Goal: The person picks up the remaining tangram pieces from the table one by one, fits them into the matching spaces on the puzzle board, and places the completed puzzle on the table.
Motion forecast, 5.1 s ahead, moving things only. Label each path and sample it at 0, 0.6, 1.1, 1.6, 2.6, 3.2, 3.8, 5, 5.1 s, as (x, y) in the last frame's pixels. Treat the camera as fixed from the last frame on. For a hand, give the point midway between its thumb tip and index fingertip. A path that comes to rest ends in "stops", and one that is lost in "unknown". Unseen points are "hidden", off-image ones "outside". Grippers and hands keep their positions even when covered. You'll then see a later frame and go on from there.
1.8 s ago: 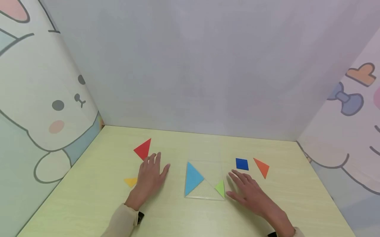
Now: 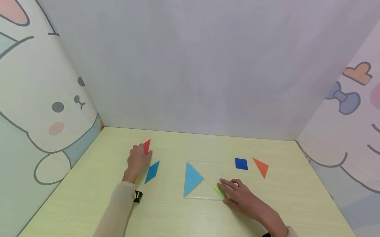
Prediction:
large red triangle tangram piece: (144, 149) (143, 150) (143, 150) (143, 150) (143, 150) (143, 150) (145, 150) (174, 155) (176, 157)
left hand: (145, 151) (141, 151) (140, 154) (140, 153) (140, 153) (136, 150) (140, 146) (172, 151) (175, 153)

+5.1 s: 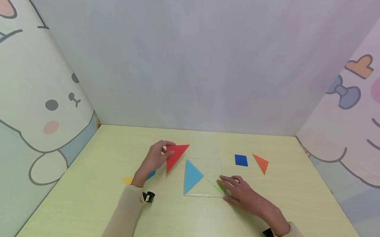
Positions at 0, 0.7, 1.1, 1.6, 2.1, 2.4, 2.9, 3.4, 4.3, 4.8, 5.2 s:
large red triangle tangram piece: (175, 155) (182, 161) (187, 167) (193, 173) (199, 180) (202, 182) (205, 185) (206, 187) stops
left hand: (174, 151) (182, 158) (189, 163) (195, 170) (202, 176) (205, 179) (209, 183) stops

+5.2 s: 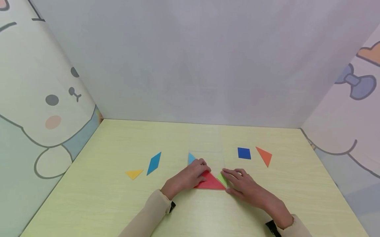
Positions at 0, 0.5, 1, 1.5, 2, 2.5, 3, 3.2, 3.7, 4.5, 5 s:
left hand: (209, 178) (208, 175) (200, 167) (193, 164) (186, 162) (174, 161) (165, 160) (162, 161) (156, 161) (153, 163) (153, 163)

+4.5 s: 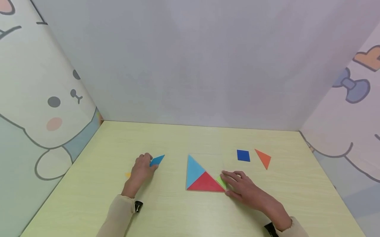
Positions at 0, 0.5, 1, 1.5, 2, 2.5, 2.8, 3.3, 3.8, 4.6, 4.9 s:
blue parallelogram tangram piece: (154, 163) (154, 163) (155, 162) (158, 160) (164, 156) (169, 154) (172, 154) (178, 154) (183, 153) (191, 154) (194, 155)
left hand: (152, 165) (153, 165) (154, 163) (156, 160) (162, 156) (168, 153) (171, 153) (177, 153) (182, 152) (191, 153) (195, 154)

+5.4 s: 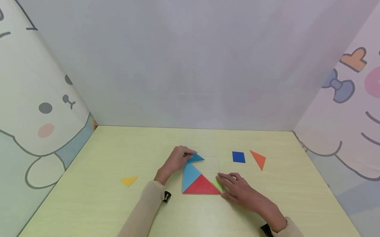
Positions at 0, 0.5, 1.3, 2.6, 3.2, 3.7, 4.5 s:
left hand: (194, 157) (198, 158) (199, 159) (200, 163) (198, 162) (197, 162) (197, 171)

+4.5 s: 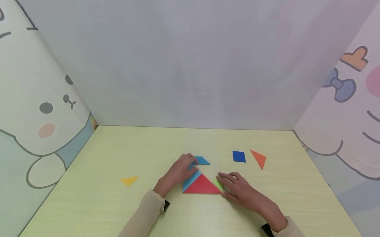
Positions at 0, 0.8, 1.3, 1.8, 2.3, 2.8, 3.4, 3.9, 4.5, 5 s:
left hand: (198, 170) (200, 185) (199, 190) stops
right hand: (220, 188) (220, 189) (220, 189) (220, 188) (221, 187) (223, 183) (228, 176) (234, 167) (238, 161) (239, 160)

